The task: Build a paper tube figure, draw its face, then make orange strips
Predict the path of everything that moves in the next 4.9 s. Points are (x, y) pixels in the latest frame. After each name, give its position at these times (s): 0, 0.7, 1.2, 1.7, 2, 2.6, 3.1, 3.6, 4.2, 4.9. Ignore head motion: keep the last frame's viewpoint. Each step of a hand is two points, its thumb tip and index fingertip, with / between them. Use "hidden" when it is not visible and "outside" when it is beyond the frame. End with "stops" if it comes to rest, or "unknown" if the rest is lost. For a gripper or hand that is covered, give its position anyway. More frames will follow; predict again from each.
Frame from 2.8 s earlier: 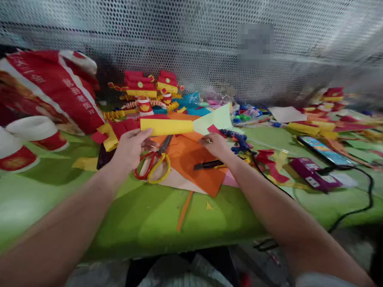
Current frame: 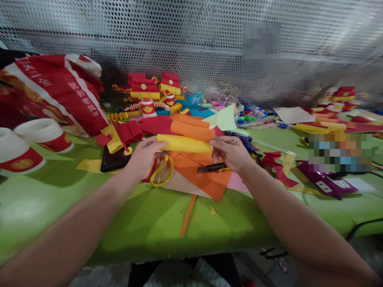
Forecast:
yellow paper tube: (184, 144) (184, 146) (185, 150) stops
orange double paper tube: (192, 129) (190, 131) (186, 136) (188, 133) (188, 131) (184, 134) (184, 133) (186, 134) stops
left hand: (169, 145)/(167, 142) (168, 144)/(167, 137) (167, 145)/(163, 136) (166, 140)/(161, 135) (171, 143)/(170, 136) (171, 149)/(169, 144) (171, 142)/(169, 142) (170, 148)/(171, 144) (172, 144)/(169, 142) (173, 145)/(172, 143)
right hand: (208, 144)/(209, 146) (207, 144)/(207, 146) (204, 147)/(203, 146) (207, 143)/(201, 140) (205, 144)/(201, 142) (202, 144)/(202, 144) stops

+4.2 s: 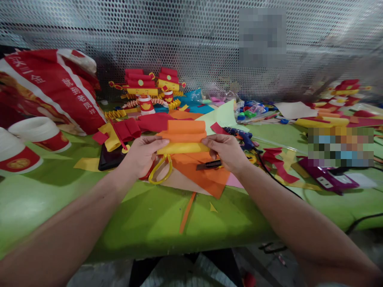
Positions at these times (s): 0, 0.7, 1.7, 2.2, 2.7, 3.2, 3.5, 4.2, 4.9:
yellow paper tube: (183, 148) (183, 148) (177, 137) (177, 138) (175, 138) (178, 142) (177, 141) (178, 142) (173, 136)
orange double paper tube: (186, 132) (185, 131) (173, 119) (174, 119) (169, 115) (169, 114) (170, 115) (172, 115) (165, 107)
blue hot glue gun: (242, 136) (242, 136) (242, 136) (242, 136) (241, 136) (241, 135) (249, 123) (238, 126) (206, 134)
left hand: (169, 141)/(166, 139) (171, 142)/(170, 140) (160, 135)/(161, 132) (162, 134)/(161, 130) (158, 131)/(154, 130) (159, 131)/(159, 130) (160, 132)/(161, 131) (162, 133)/(160, 132) (158, 130)/(152, 130)
right hand: (201, 140)/(202, 143) (202, 140)/(203, 143) (209, 132)/(208, 134) (228, 124)/(225, 124) (242, 135)/(245, 137) (238, 138)/(245, 143) (246, 129)/(246, 134) unknown

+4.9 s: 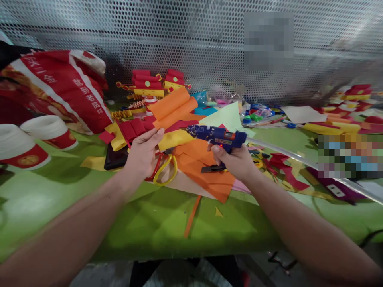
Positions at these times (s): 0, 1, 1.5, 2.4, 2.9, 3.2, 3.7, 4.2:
yellow paper tube: (180, 137) (180, 131) (182, 130) (182, 129) (180, 129) stops
blue hot glue gun: (219, 137) (213, 141) (213, 144) (216, 140) (219, 137) (221, 135) (224, 132) hidden
right hand: (210, 146)/(211, 151) (202, 152)/(203, 152) (201, 154)/(202, 153) (204, 150)/(205, 151) (207, 147)/(213, 153) (209, 144)/(212, 150) (211, 140)/(216, 149) unknown

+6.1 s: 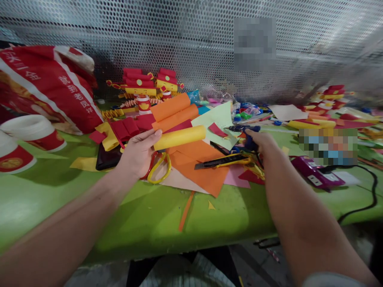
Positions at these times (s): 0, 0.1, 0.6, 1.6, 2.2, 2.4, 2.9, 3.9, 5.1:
yellow paper tube: (180, 138) (183, 141) (187, 146) (190, 147) (190, 147) (190, 147) (190, 147) (187, 147) (190, 145)
orange double paper tube: (174, 112) (177, 115) (181, 117) (187, 125) (189, 126) (189, 126) (189, 127) (187, 127) (192, 124)
left hand: (163, 132)/(157, 131) (165, 133)/(160, 132) (166, 135)/(164, 134) (170, 141)/(170, 138) (173, 141)/(171, 136) (174, 142)/(171, 137) (173, 143)/(170, 137) (171, 140)/(170, 137) (157, 141)/(161, 129)
right hand: (242, 131)/(246, 134) (243, 132)/(250, 135) (208, 143)/(204, 133) (204, 144)/(205, 143) (206, 142)/(209, 140) (205, 141)/(211, 140) (206, 141)/(213, 135) (205, 142)/(211, 134) (205, 142)/(209, 140)

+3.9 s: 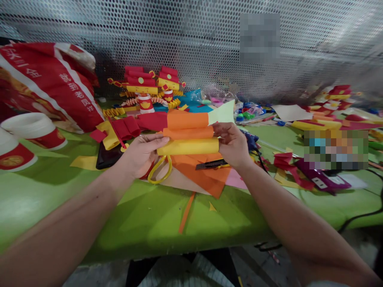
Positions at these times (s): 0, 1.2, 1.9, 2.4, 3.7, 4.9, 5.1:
yellow paper tube: (188, 147) (191, 145) (188, 157) (187, 160) (190, 158) stops
orange double paper tube: (188, 127) (194, 124) (191, 135) (189, 139) (192, 135) stops
left hand: (172, 140)/(170, 137) (157, 141)/(162, 128) (169, 148)/(172, 136) (181, 159)/(181, 156) (176, 153)/(176, 154) (177, 151)/(178, 153) (177, 150)/(178, 150)
right hand: (206, 143)/(213, 134) (206, 142)/(210, 141) (203, 157)/(200, 149) (200, 164)/(196, 158) (201, 166)/(199, 150) (211, 170)/(201, 150) (205, 170)/(199, 151)

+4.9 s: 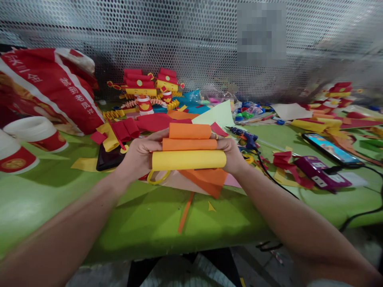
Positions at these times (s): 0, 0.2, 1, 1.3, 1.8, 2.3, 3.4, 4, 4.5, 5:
yellow paper tube: (189, 159) (188, 159) (194, 143) (188, 142) (179, 137) (181, 135) (185, 141) (183, 150) (178, 149) (182, 150)
orange double paper tube: (190, 137) (190, 135) (195, 123) (190, 123) (180, 117) (180, 117) (189, 126) (184, 137) (181, 134) (185, 134)
left hand: (174, 152)/(176, 153) (175, 151)/(176, 151) (168, 137)/(161, 141) (171, 143)/(168, 141) (166, 139)/(166, 136) (161, 138)/(157, 141) (167, 142)/(157, 135) (171, 141)/(163, 149) (169, 139)/(161, 151) (176, 147)/(172, 146)
right hand: (208, 170)/(199, 150) (202, 170)/(197, 152) (209, 141)/(217, 135) (209, 141)/(210, 135) (203, 137)/(204, 139) (203, 136)/(206, 138) (205, 134)/(204, 139) (197, 140)/(201, 149) (196, 148)/(195, 145) (196, 143)/(202, 147)

